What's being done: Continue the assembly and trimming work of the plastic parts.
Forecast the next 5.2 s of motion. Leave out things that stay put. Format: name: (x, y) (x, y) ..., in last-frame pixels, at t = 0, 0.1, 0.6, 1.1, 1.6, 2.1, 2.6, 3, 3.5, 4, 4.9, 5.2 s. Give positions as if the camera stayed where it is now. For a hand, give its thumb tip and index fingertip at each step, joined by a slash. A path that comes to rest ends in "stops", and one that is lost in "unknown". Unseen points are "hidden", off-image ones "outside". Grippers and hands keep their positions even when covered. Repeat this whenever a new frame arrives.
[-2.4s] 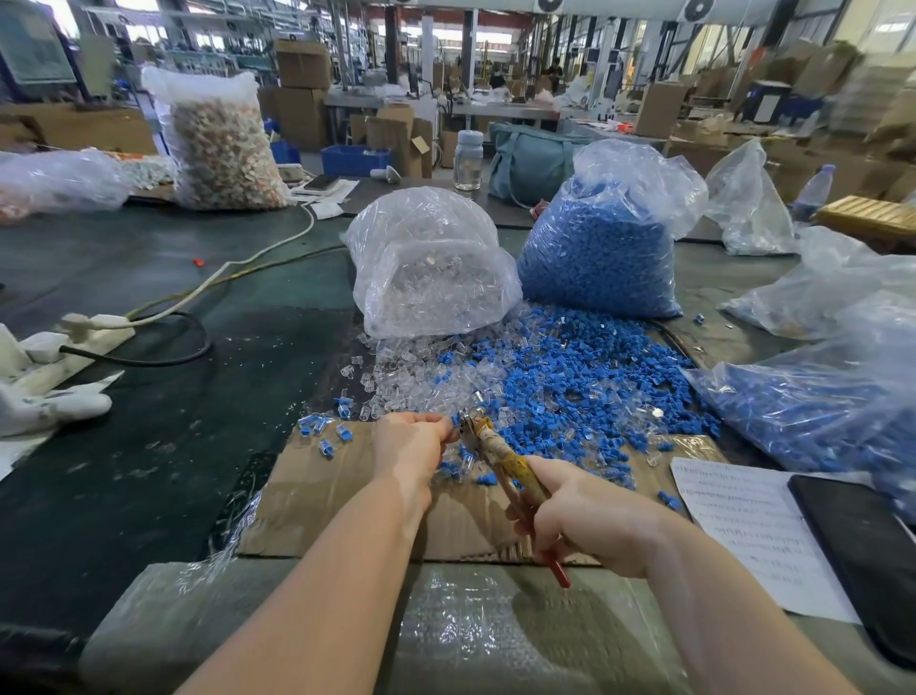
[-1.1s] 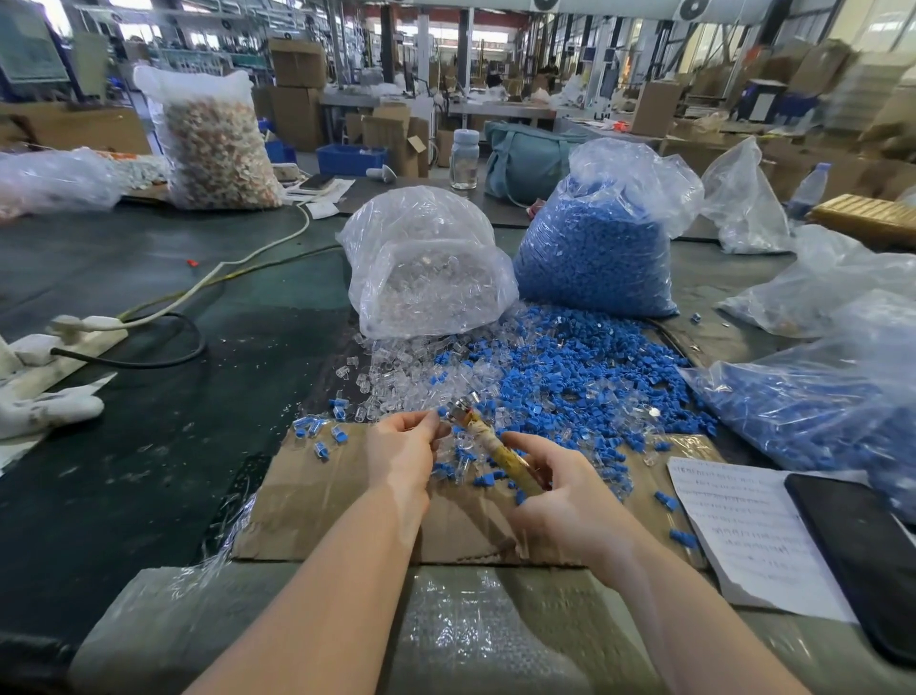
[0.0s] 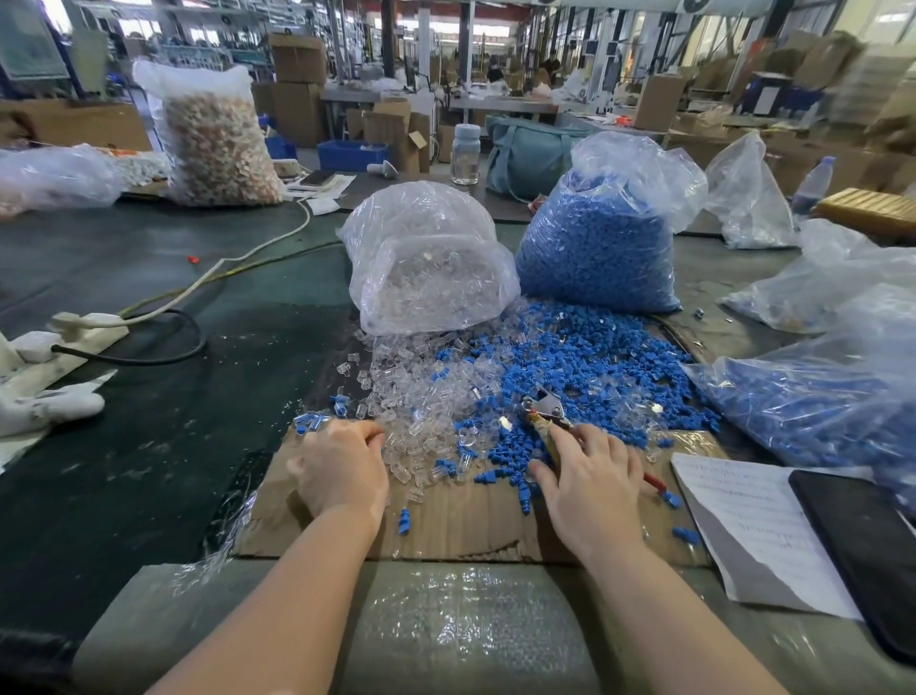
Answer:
left hand: (374, 423)/(375, 418) (390, 427)/(382, 409) (482, 470)/(484, 447) (476, 478)/(483, 453) (473, 475)/(482, 436) (478, 476)/(474, 447) (488, 486)/(481, 469) (490, 480)/(489, 471) (474, 476)/(481, 461) (476, 475)/(484, 456) (485, 486)/(496, 475) (480, 483)/(492, 470)
right hand: (531, 448)/(551, 411) (523, 453)/(539, 412) (515, 500)/(506, 494) (507, 496)/(499, 483) (512, 495)/(513, 490) (518, 496)/(523, 496) (509, 490)/(515, 498) (509, 491)/(518, 499) (505, 482)/(508, 498) (502, 489)/(506, 503) stops

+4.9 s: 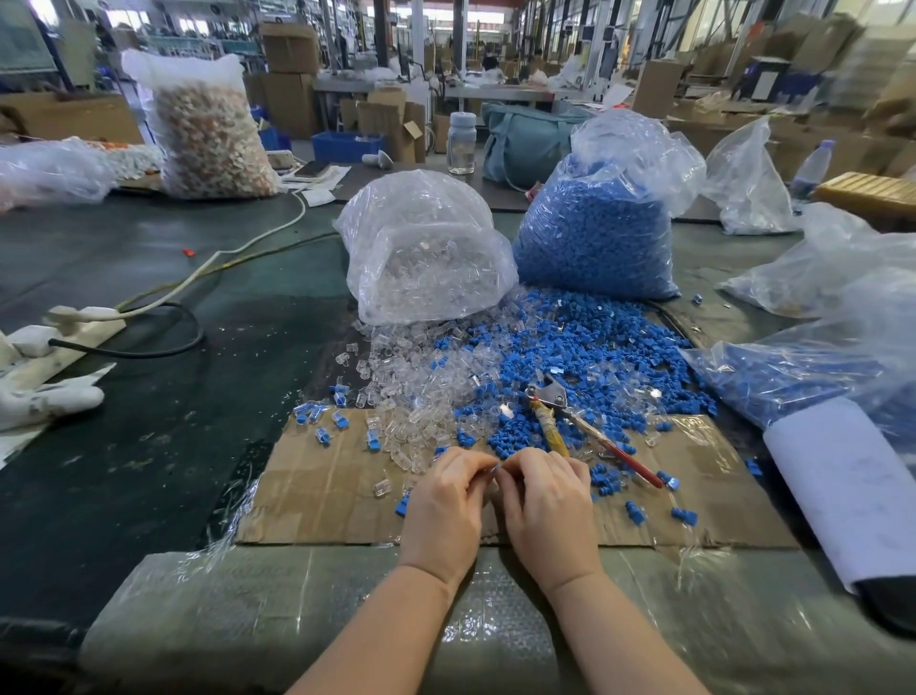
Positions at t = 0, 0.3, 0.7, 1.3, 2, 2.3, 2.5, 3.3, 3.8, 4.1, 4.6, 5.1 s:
cutting pliers with yellow and red handles: (568, 427) (568, 427) (568, 427) (568, 427) (560, 421) (559, 427) (563, 423) (517, 442) (521, 446) (518, 449) (514, 445) (503, 436)
small blue and clear plastic part: (494, 469) (491, 467) (486, 466) (486, 467) (485, 468) (484, 465) (482, 459) (455, 393) (459, 393) (462, 396) (460, 401) (447, 390)
left hand: (485, 472)/(496, 460) (480, 469)/(492, 456) (479, 467)/(493, 456) (481, 467)/(493, 458) (479, 468)/(488, 462) (478, 465)/(486, 459) (475, 458)/(482, 453) (445, 394)/(446, 389) (446, 394)/(448, 386) (454, 404)/(454, 397) (452, 410)/(452, 402) (441, 399)/(437, 390)
right hand: (502, 470)/(508, 483) (498, 475)/(503, 485) (487, 478)/(490, 463) (481, 478)/(489, 466) (558, 437)/(608, 411) (552, 453)/(605, 414) (560, 438)/(597, 431) (529, 505)/(514, 481) (553, 517)/(526, 486) (555, 511)/(499, 475) (546, 491)/(512, 475) (511, 503)/(482, 436)

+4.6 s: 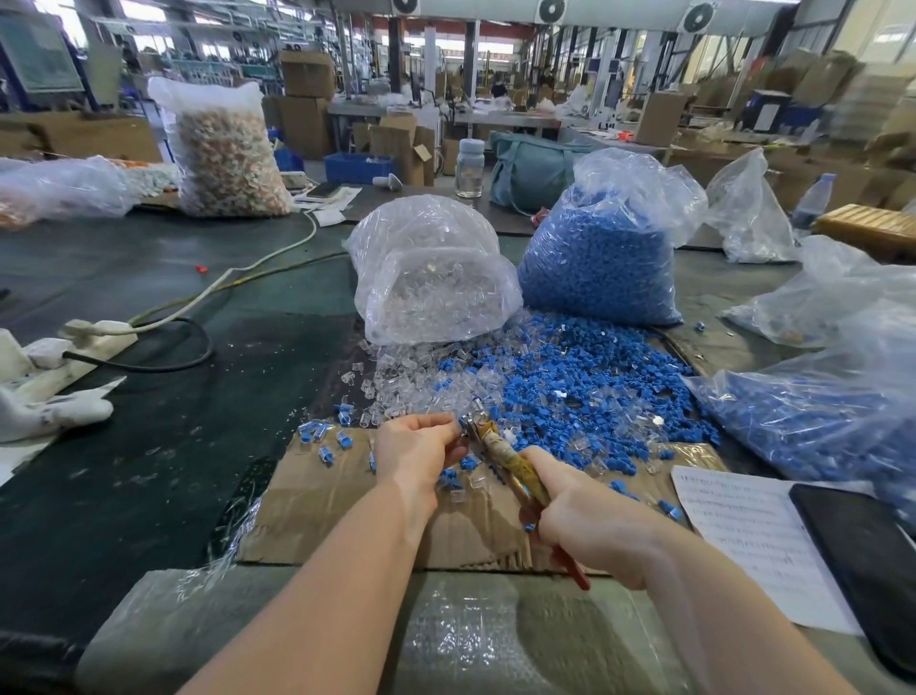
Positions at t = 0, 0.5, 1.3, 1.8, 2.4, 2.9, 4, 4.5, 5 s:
cutting pliers with yellow and red handles: (515, 470) (505, 461) (561, 455) (562, 435) (578, 455) stops
small blue and clear plastic part: (464, 424) (451, 413) (354, 445) (348, 437) stops
left hand: (455, 433)/(455, 425) (444, 422)/(440, 413) (346, 445)/(348, 429) (456, 457)/(451, 439) (478, 479)/(489, 461) (486, 516)/(488, 495) (494, 488)/(492, 465) (472, 481)/(477, 472) (476, 479)/(475, 471)
right hand: (547, 517)/(513, 500) (512, 529)/(484, 460) (549, 470)/(570, 432) (540, 457)/(553, 427) (519, 489)/(507, 488) (516, 508)/(507, 483) (510, 499)/(507, 494) (506, 492)/(500, 490) (502, 491)/(498, 490)

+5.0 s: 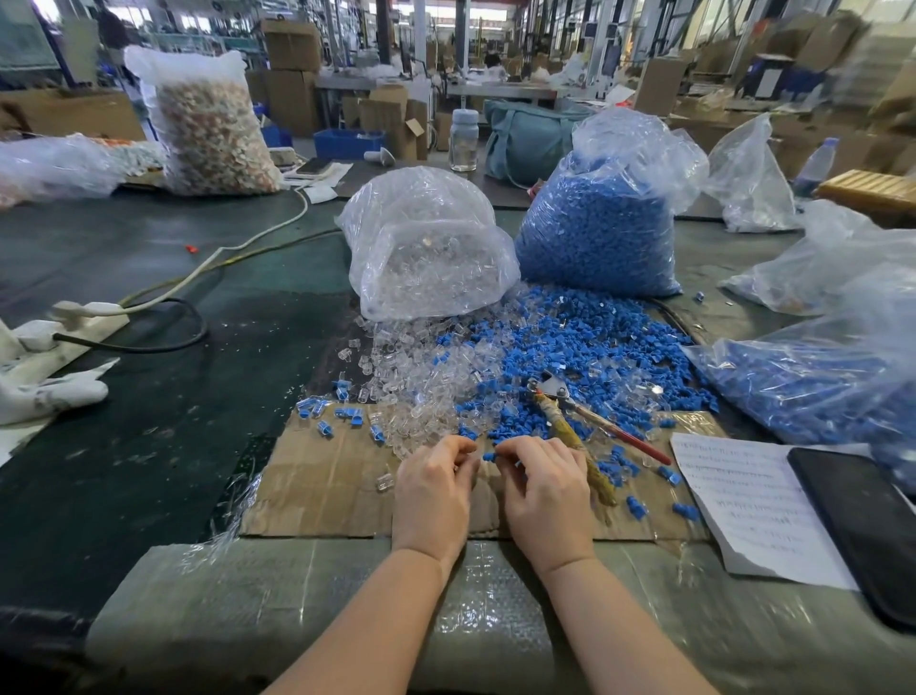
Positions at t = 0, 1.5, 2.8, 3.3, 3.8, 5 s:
cutting pliers with yellow and red handles: (578, 424) (578, 424) (562, 414) (495, 405) (492, 409) (492, 412)
small blue and clear plastic part: (488, 457) (482, 459) (461, 406) (445, 366) (439, 367) (440, 376)
left hand: (476, 450)/(475, 442) (478, 455)/(484, 451) (461, 405)/(464, 401) (440, 367)/(442, 361) (432, 366)/(436, 362) (433, 382)/(438, 376)
right hand: (502, 460)/(498, 460) (480, 469)/(484, 455) (565, 424)/(600, 423) (503, 418)/(500, 441) (524, 473)/(500, 449) (522, 480)/(488, 453)

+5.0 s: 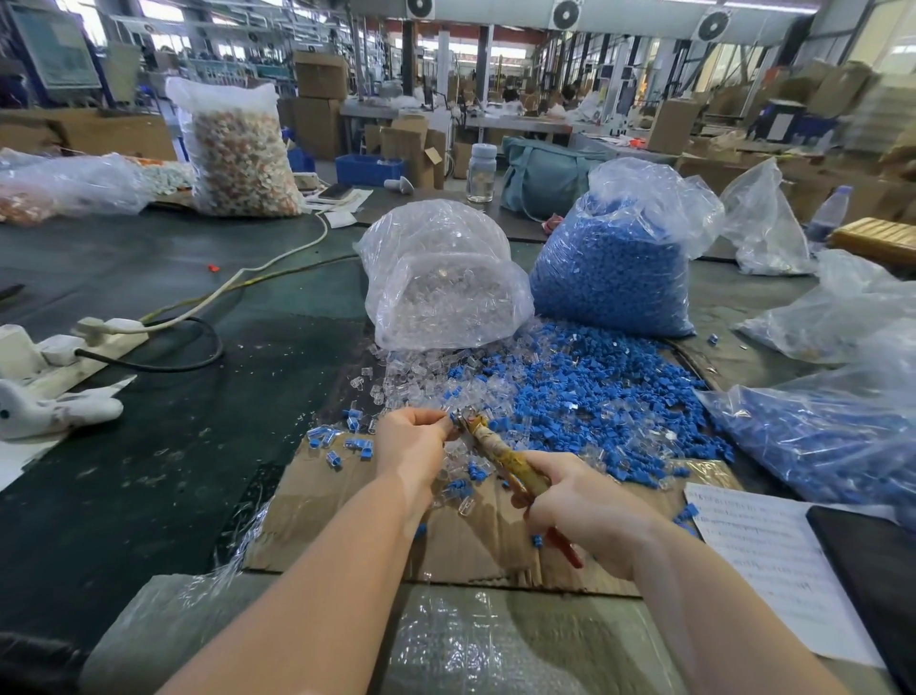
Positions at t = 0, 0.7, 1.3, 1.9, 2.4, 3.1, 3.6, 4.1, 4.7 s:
cutting pliers with yellow and red handles: (510, 464) (588, 463) (608, 464) stops
small blue and clear plastic part: (455, 417) (368, 431) (301, 442) stops
small blue and clear plastic part: hidden hidden hidden hidden hidden (508, 473) (489, 476) (497, 480) (502, 479)
left hand: (446, 419)/(452, 415) (338, 445)/(346, 435) (477, 473)/(470, 455) (478, 479)/(480, 458) (484, 480)/(486, 470) (488, 467)/(497, 465) (478, 478)/(488, 465) (494, 483)/(507, 470) (494, 482)/(502, 469)
right hand: (534, 529)/(499, 497) (576, 480)/(610, 433) (545, 476)/(548, 459) (529, 479)/(536, 473) (527, 478)/(522, 476) (519, 460)/(509, 450) (500, 477)/(495, 473) (500, 473)/(495, 474) (503, 482)/(493, 462)

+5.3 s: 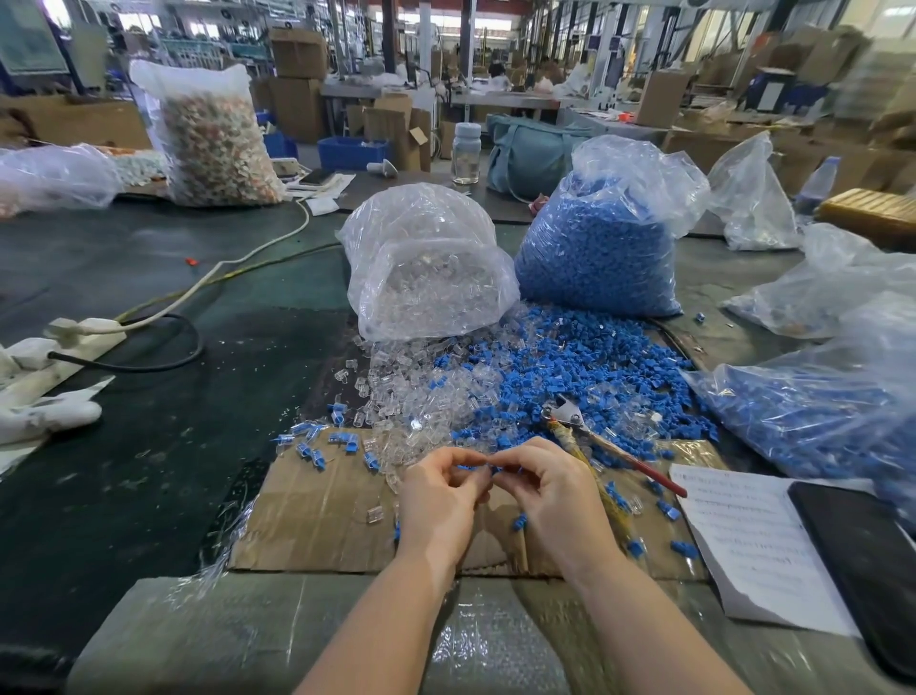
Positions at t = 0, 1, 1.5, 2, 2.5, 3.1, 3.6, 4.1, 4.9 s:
cutting pliers with yellow and red handles: (591, 456) (538, 430) (494, 458) (493, 455) (493, 453) (492, 455) (490, 459) (491, 468) (575, 441)
small blue and clear plastic part: (490, 467) (467, 428) (453, 407) (449, 403) (448, 407) (450, 410) (448, 410) (447, 413) hidden
left hand: (488, 470)/(490, 460) (463, 428)/(461, 419) (441, 410)/(443, 404) (438, 404)/(439, 398) (438, 406)/(440, 399) (440, 411)/(441, 403) (437, 412)/(437, 405) (438, 414)/(438, 408) (314, 438)/(319, 425)
right hand: (490, 468)/(482, 458) (546, 457)/(550, 473) (522, 524)/(499, 491) (523, 523)/(496, 487) (526, 518)/(490, 485) (523, 500)/(498, 482) (524, 518)/(496, 498) (526, 540)/(491, 507) (560, 452)/(606, 423)

